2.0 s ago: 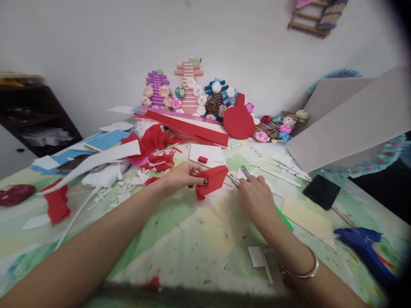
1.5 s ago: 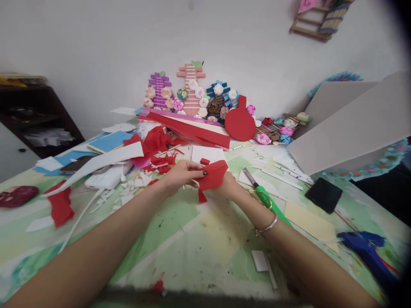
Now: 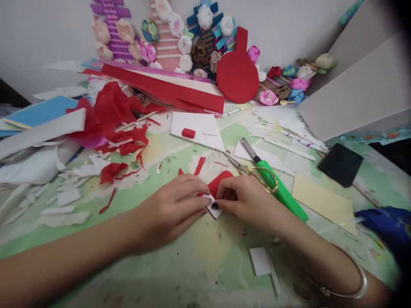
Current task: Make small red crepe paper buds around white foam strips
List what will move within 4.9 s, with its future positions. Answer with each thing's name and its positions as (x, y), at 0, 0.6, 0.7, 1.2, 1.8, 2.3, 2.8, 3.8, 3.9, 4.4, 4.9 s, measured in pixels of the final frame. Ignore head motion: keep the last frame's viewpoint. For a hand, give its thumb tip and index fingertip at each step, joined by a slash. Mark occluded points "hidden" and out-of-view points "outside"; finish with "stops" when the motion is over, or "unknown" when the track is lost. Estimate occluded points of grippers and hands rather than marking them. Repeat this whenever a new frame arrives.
small red crepe paper sheet: (219, 182) (221, 188) (221, 188) (221, 187) (203, 205) (200, 211) (201, 210) (207, 200) (207, 200) (207, 184) (206, 183)
left hand: (201, 206)/(212, 205) (205, 220)/(220, 214) (205, 219)/(220, 214) (202, 217)/(215, 215) (193, 204)/(202, 212) (205, 201)/(207, 193) (202, 204)/(209, 198) (214, 188)/(205, 170) (215, 188)/(204, 170) (212, 187)/(206, 170) (207, 180)/(208, 177)
right hand: (221, 203)/(220, 206) (236, 174)/(233, 170) (232, 178)/(229, 173) (226, 192)/(218, 173) (214, 218)/(199, 183) (229, 210)/(205, 182) (216, 207)/(208, 180) (227, 186)/(215, 181) (225, 188)/(216, 181) (222, 197)/(215, 174) (224, 193)/(216, 174)

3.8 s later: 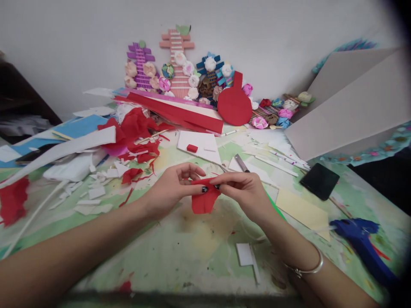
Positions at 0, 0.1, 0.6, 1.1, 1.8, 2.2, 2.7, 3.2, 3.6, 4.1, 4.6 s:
small red crepe paper sheet: (204, 197) (204, 197) (205, 185) (204, 184) (203, 192) (204, 192) (198, 197) (206, 190) stops
small white foam rectangle: hidden hidden hidden hidden hidden hidden hidden (206, 200) (205, 213) stops
left hand: (209, 188)/(204, 176) (210, 188)/(203, 176) (208, 187)/(204, 175) (205, 182)/(206, 180) (207, 188)/(205, 189) (206, 190)/(202, 188) (206, 190)/(195, 186) (204, 183)/(206, 183) (209, 181)/(210, 180) (207, 181)/(206, 181) (201, 183)/(203, 181)
right hand: (219, 187)/(211, 183) (217, 188)/(211, 183) (215, 195)/(211, 178) (217, 192)/(212, 178) (213, 190)/(208, 179) (207, 197)/(204, 183) (206, 193)/(207, 190) (212, 185)/(213, 181) (214, 180)/(216, 177) (214, 182)/(215, 179) (221, 185)/(217, 180)

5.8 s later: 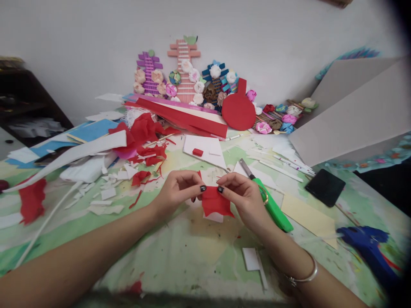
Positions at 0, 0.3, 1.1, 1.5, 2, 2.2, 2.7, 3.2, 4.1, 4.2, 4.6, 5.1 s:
small red crepe paper sheet: (216, 202) (215, 202) (215, 206) (212, 208) (212, 209) (209, 209) (210, 208) (214, 210) (213, 209) (211, 209) (206, 201) (200, 183)
gold-handled scissors: (263, 196) (263, 196) (263, 196) (263, 196) (263, 196) (263, 196) (263, 196) (263, 196) (263, 196) (263, 196) (263, 196) (240, 185)
left hand: (206, 190)/(201, 193) (212, 191)/(201, 182) (209, 193)/(205, 184) (215, 196)/(211, 188) (214, 193)/(214, 196) (208, 193)/(211, 195) (208, 193)/(211, 195) (202, 193)/(206, 196) (204, 186)/(206, 186) (211, 190)/(211, 186) (213, 194)/(211, 193) (203, 175)/(202, 176)
right hand: (219, 190)/(220, 186) (221, 188)/(221, 184) (217, 192)/(218, 193) (216, 193)/(217, 196) (217, 193)/(218, 195) (218, 194)/(217, 195) (214, 192)/(216, 193) (219, 197)/(218, 199) (221, 196)/(219, 198) (220, 195)/(218, 197) (222, 194)/(218, 196) (247, 193)/(243, 187)

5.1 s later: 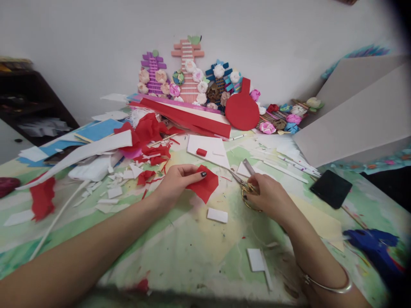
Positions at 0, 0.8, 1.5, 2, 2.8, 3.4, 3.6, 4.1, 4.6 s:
small red crepe paper sheet: (205, 183) (199, 176) (203, 183) (198, 186) (197, 191) (198, 192) (196, 193) (196, 199) (200, 194)
gold-handled scissors: (245, 186) (239, 194) (232, 197) (232, 199) (229, 203) (230, 206) (230, 206) (228, 209) (232, 204)
left hand: (208, 175)/(207, 177) (204, 165)/(201, 169) (207, 174)/(204, 171) (205, 177)/(206, 174) (209, 185)/(211, 183) (208, 192)/(206, 188) (206, 193)/(205, 189) (207, 198)/(206, 194) (203, 176)/(201, 177)
right hand: (251, 194)/(247, 187) (250, 188)/(234, 206) (242, 191)/(224, 211) (245, 194)/(222, 215) (240, 204)/(218, 217) (239, 210)/(221, 221) (240, 211)/(222, 223) (236, 214)/(220, 225) (241, 208)/(222, 219)

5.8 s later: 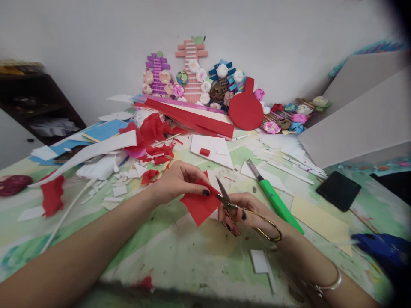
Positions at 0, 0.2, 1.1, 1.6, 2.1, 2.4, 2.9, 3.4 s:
thin white foam strip: (270, 272) (270, 272) (270, 272) (270, 272) (281, 273) stops
left hand: (209, 192)/(210, 187) (209, 193)/(210, 190) (207, 195)/(212, 189) (208, 194)/(209, 188) (211, 193)/(213, 190) (210, 198)/(212, 195) (213, 201)/(216, 198) (213, 202)/(213, 200)
right hand: (239, 216)/(222, 222) (239, 217)/(222, 222) (238, 214)/(227, 224) (228, 219)/(229, 222) (234, 209)/(225, 221) (239, 209)/(221, 222) (233, 210)/(222, 222) (230, 212)/(227, 224)

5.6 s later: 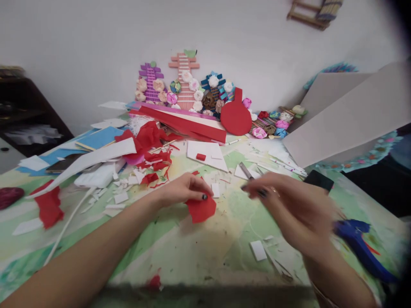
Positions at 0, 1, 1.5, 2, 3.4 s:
small red crepe paper sheet: (201, 208) (191, 178) (211, 206) (216, 205) (226, 201)
small white foam rectangle: (215, 190) (220, 189) (240, 167) (223, 189) (228, 170)
left hand: (208, 202)/(213, 198) (196, 172)/(198, 163) (211, 194)/(212, 189) (210, 195)/(216, 186) (226, 212)/(224, 216)
right hand: (243, 188)/(235, 184) (225, 193)/(225, 200) (234, 168)/(231, 172) (222, 188)/(218, 183) (235, 177)/(235, 171)

